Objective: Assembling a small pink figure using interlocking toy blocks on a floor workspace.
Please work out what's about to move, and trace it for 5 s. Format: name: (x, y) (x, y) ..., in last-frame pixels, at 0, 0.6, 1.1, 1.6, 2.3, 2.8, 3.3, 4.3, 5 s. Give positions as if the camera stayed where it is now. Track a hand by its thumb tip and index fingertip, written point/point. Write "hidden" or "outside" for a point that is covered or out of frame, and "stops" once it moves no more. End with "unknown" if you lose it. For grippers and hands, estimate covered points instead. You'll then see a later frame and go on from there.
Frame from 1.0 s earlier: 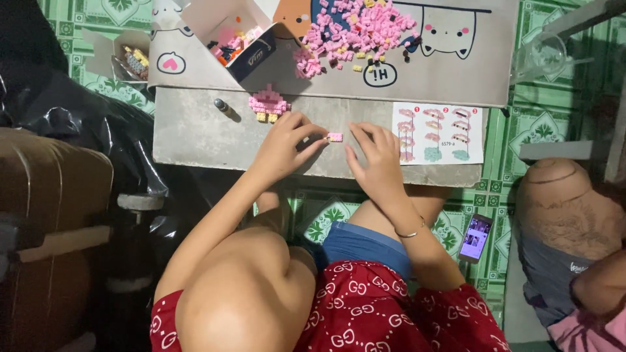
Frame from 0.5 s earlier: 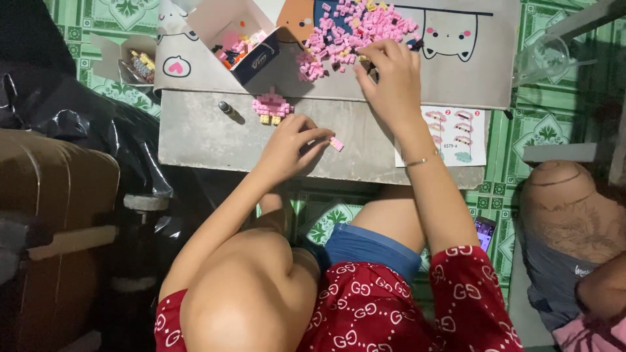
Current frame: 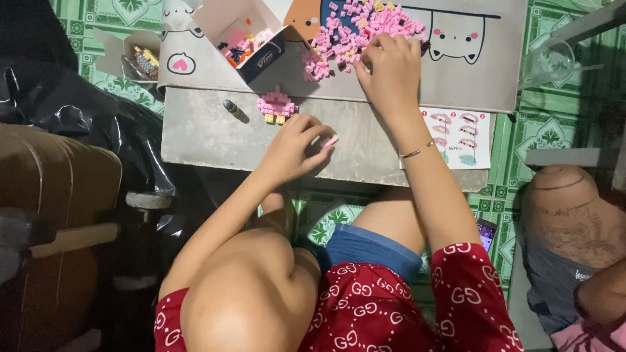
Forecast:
left hand: (332, 145)/(332, 134) (331, 145)/(332, 137) (331, 146)/(331, 137) (330, 146)/(332, 139) (330, 145)/(331, 140) (333, 145)/(335, 136) (328, 147)/(338, 131) (331, 158)/(336, 135) (333, 148)/(329, 141)
right hand: (355, 58)/(368, 63) (352, 143)/(349, 137) (345, 140)/(344, 137) (344, 141)/(344, 138) (343, 136)/(346, 141) (334, 85)/(339, 75) (338, 84)/(340, 84) (356, 142)/(352, 137) (349, 145)/(346, 143)

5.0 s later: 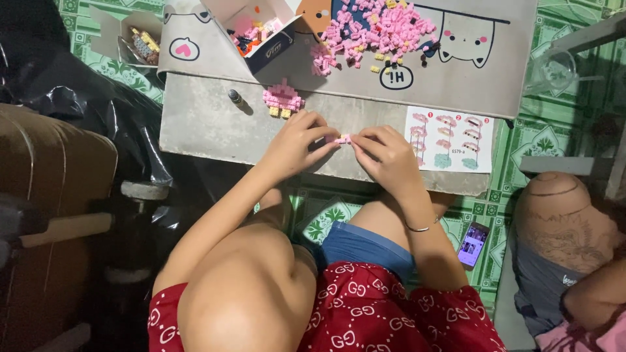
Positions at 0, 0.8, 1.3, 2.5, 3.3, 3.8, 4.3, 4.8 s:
small pink block assembly: (342, 140) (342, 139) (342, 140) (346, 140) (349, 144) (348, 153) stops
tiny pink block: hidden hidden hidden hidden hidden hidden (364, 102) (357, 129)
left hand: (338, 145)/(335, 137) (338, 145)/(335, 137) (338, 146)/(336, 138) (337, 151)/(347, 115) (344, 146)/(351, 136) (350, 158)/(349, 149) (345, 161)/(346, 143) (346, 159)/(346, 140)
right hand: (354, 142)/(353, 141) (354, 143)/(351, 141) (350, 145)/(349, 141) (380, 136)/(395, 106) (388, 50)/(387, 48) (383, 46)/(386, 47) (365, 103)/(361, 96) (359, 134)/(358, 120)

